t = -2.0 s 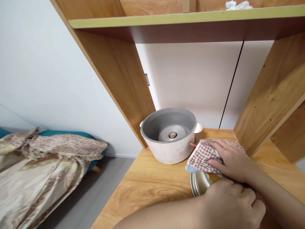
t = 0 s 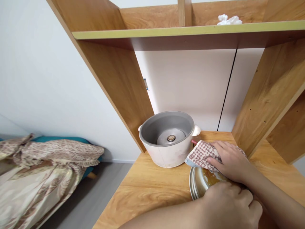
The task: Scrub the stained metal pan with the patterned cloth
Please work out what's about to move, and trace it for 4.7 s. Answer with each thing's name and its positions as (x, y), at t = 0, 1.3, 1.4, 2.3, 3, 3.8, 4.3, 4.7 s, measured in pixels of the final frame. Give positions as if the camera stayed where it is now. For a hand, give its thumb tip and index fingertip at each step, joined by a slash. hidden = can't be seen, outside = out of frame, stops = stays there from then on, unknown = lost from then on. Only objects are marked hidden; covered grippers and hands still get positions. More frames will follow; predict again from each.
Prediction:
right hand: (210, 156)/(210, 148) (211, 155)/(207, 144) (212, 152)/(207, 144) stops

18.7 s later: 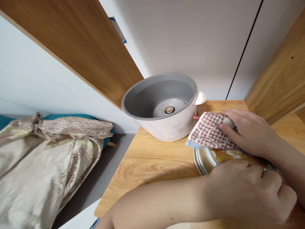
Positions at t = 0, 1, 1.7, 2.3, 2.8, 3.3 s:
red and white patterned cloth: (216, 130) (216, 131) (216, 131) (216, 131) (216, 131) (219, 137)
right hand: (221, 123)/(220, 118) (221, 123)/(221, 119) (220, 123)/(221, 119) (221, 123)/(222, 118) (221, 122)/(222, 119) (219, 131)/(211, 118)

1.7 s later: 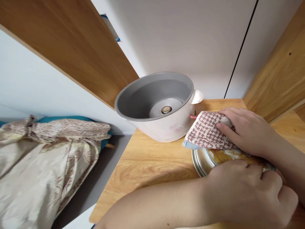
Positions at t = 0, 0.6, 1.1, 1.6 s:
red and white patterned cloth: (214, 130) (214, 131) (214, 130) (217, 137)
left hand: (272, 187)/(268, 200) (272, 186)/(268, 199) (271, 183)/(265, 196) (274, 184)/(266, 193)
right hand: (218, 122)/(219, 118) (219, 122)/(220, 117) (219, 121)/(220, 118) (217, 131)/(209, 118)

